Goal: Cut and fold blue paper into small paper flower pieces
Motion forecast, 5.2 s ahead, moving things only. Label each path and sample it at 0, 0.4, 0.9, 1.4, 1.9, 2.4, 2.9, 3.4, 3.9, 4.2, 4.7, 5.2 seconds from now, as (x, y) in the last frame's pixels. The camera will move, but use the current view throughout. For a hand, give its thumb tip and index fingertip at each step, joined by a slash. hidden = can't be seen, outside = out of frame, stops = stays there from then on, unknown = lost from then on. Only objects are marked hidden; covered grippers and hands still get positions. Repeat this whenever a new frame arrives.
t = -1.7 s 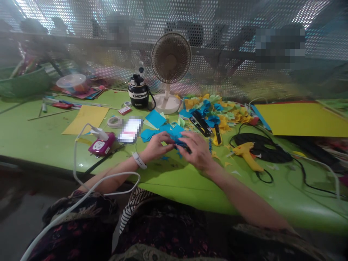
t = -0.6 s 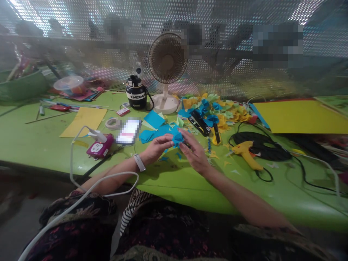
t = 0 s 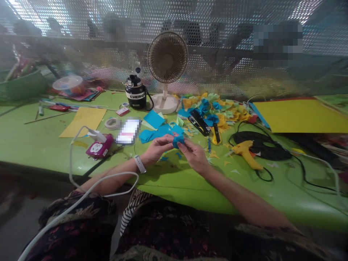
blue paper flower: (178, 141) (177, 136) (176, 134) (176, 135) (177, 136) (177, 138) (174, 137) (175, 138) (174, 140) (171, 146) stops
left hand: (175, 145)/(176, 143) (174, 142)/(172, 140) (172, 139)/(171, 138) (173, 140)/(171, 139) (175, 144)/(174, 143) (171, 136)/(172, 133) (172, 141)/(172, 133) (170, 142)/(173, 133) (165, 136)/(167, 127) (155, 124)/(155, 119) (155, 125)/(156, 120) (172, 136)/(171, 134)
right hand: (177, 145)/(169, 140) (177, 143)/(172, 141) (176, 143)/(176, 145) (176, 144)/(176, 144) (182, 138)/(183, 136) (185, 135)/(185, 136) (177, 143)/(179, 144) (179, 144)/(180, 146) (180, 143)/(181, 145) (178, 146)/(178, 148) (180, 138)/(180, 132) (184, 137)/(180, 137)

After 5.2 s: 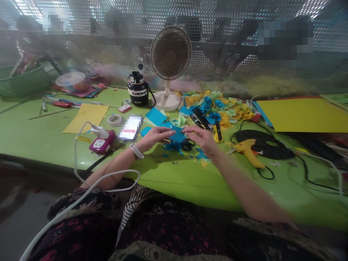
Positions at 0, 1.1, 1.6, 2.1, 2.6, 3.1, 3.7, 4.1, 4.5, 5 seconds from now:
black-handled scissors: (185, 144) (192, 141) (191, 132) (184, 141) (182, 142) (183, 142) (183, 143) (183, 142) (183, 142) (182, 139)
small blue paper sheet: (177, 134) (168, 129) (164, 125) (162, 123) (163, 125) (163, 125) (163, 126) (163, 126) (163, 126) (168, 129)
left hand: (174, 133)/(173, 132) (172, 132)/(166, 127) (171, 128)/(165, 128) (169, 127)/(166, 127) (171, 128)/(169, 130) (171, 130)/(170, 131) (172, 131)/(169, 133) (172, 131)/(169, 133) (172, 131)/(169, 134) (169, 125)/(164, 128)
right hand: (186, 134)/(182, 134) (196, 147)/(199, 145) (190, 138)/(197, 136) (178, 144)/(185, 143) (175, 147)/(184, 143) (177, 148)/(185, 144) (178, 148)/(186, 145) stops

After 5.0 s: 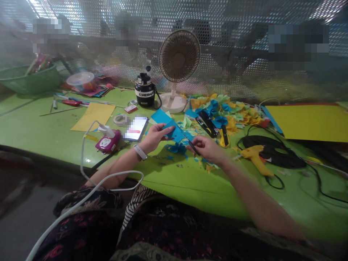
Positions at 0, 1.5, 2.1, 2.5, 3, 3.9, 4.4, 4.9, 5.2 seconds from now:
black-handled scissors: (189, 142) (189, 146) (189, 147) (190, 141) (200, 136) (202, 141) stops
thin blue paper strip: hidden hidden hidden hidden (160, 130) (172, 131) (175, 133) (177, 134) (179, 132)
blue pen-like tool: (217, 144) (217, 144) (217, 144) (217, 144) (217, 144) (217, 144) (217, 144) (219, 143) (223, 135)
left hand: (175, 127)/(169, 130) (174, 129)/(177, 123) (174, 130)/(177, 124) (171, 129)/(172, 123) (166, 130)/(169, 127) (176, 136)/(175, 138) (177, 135)/(176, 135) (179, 135)/(176, 133) (178, 135)/(177, 130)
right hand: (184, 149)/(193, 148) (181, 149)/(191, 150) (181, 149)/(190, 151) (184, 145)/(191, 148) (197, 141)/(204, 142) (201, 143)/(207, 144) (227, 129)/(229, 132) (215, 145)/(216, 139) (221, 143)/(220, 139)

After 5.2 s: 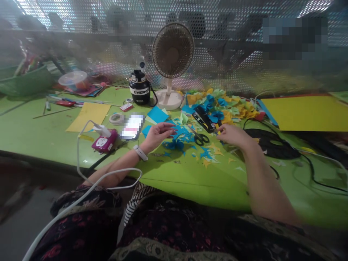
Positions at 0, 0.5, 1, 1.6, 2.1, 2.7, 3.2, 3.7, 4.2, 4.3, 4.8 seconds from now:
thin blue paper strip: (175, 128) (177, 131) (180, 133) (181, 134) (183, 137) (182, 132) (182, 129) (182, 130) (183, 131) (182, 131) (180, 134)
blue pen-like tool: (219, 130) (236, 122) (200, 128) (199, 131) (200, 131) (186, 135) (185, 135) (185, 135) (185, 136) (186, 136) (186, 140)
left hand: (174, 131)/(174, 127) (176, 133)/(176, 129) (179, 137)/(179, 133) (180, 139)/(181, 134) (181, 138)/(181, 138) (178, 133)/(178, 132) (178, 135)/(178, 133) (178, 135)/(178, 135) (178, 137)/(178, 134) (179, 136)/(178, 134) (178, 135)/(176, 135)
right hand: (217, 138)/(217, 133) (238, 124)/(237, 121) (192, 129)/(193, 128) (188, 132)/(192, 136) (189, 130)/(193, 134) (184, 136)/(183, 142) (183, 137)/(184, 145) (182, 137)/(186, 146) (183, 139)/(183, 146) (183, 139)/(183, 146) (180, 142)/(177, 144)

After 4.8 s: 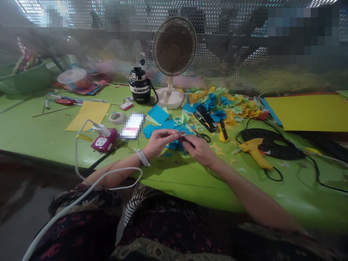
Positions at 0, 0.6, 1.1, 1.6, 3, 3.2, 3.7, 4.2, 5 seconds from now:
thin blue paper strip: (182, 133) (181, 134) (180, 132) (179, 134) (180, 133) (181, 134) (178, 132) (170, 126) (182, 143)
left hand: (179, 135)/(177, 135) (178, 133)/(175, 134) (178, 133)/(175, 132) (177, 133)/(172, 134) (178, 134)/(176, 133) (178, 134)/(175, 133) (175, 130)/(172, 132) (169, 123)/(166, 126) (180, 140)/(178, 145)
right hand: (182, 142)/(178, 143) (181, 143)/(175, 139) (183, 139)/(179, 138) (181, 141)/(179, 138) (183, 139)/(181, 141) (183, 140)/(181, 143) (182, 142)/(182, 145) stops

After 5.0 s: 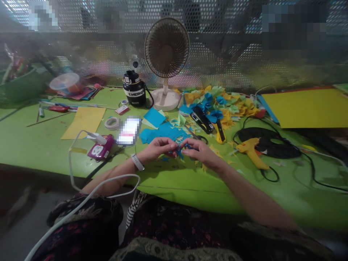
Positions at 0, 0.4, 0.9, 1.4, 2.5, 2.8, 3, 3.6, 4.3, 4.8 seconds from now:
blue pen-like tool: (187, 147) (188, 147) (189, 145) (189, 145) (195, 138) (197, 137) (196, 138) (190, 145) stops
left hand: (176, 146)/(174, 150) (176, 145)/(174, 149) (178, 146)/(176, 151) (178, 146)/(176, 151) (178, 145)/(181, 143) (181, 150)/(182, 147) (181, 149)/(182, 148) (175, 141)/(176, 142) stops
right hand: (181, 151)/(180, 149) (178, 150)/(181, 153) (178, 148)/(182, 149) (178, 147)/(182, 149) (182, 140)/(189, 140) (184, 137)/(192, 139) (184, 137)/(192, 139) (182, 142)/(187, 149) (180, 145)/(182, 150) (180, 146)/(185, 153)

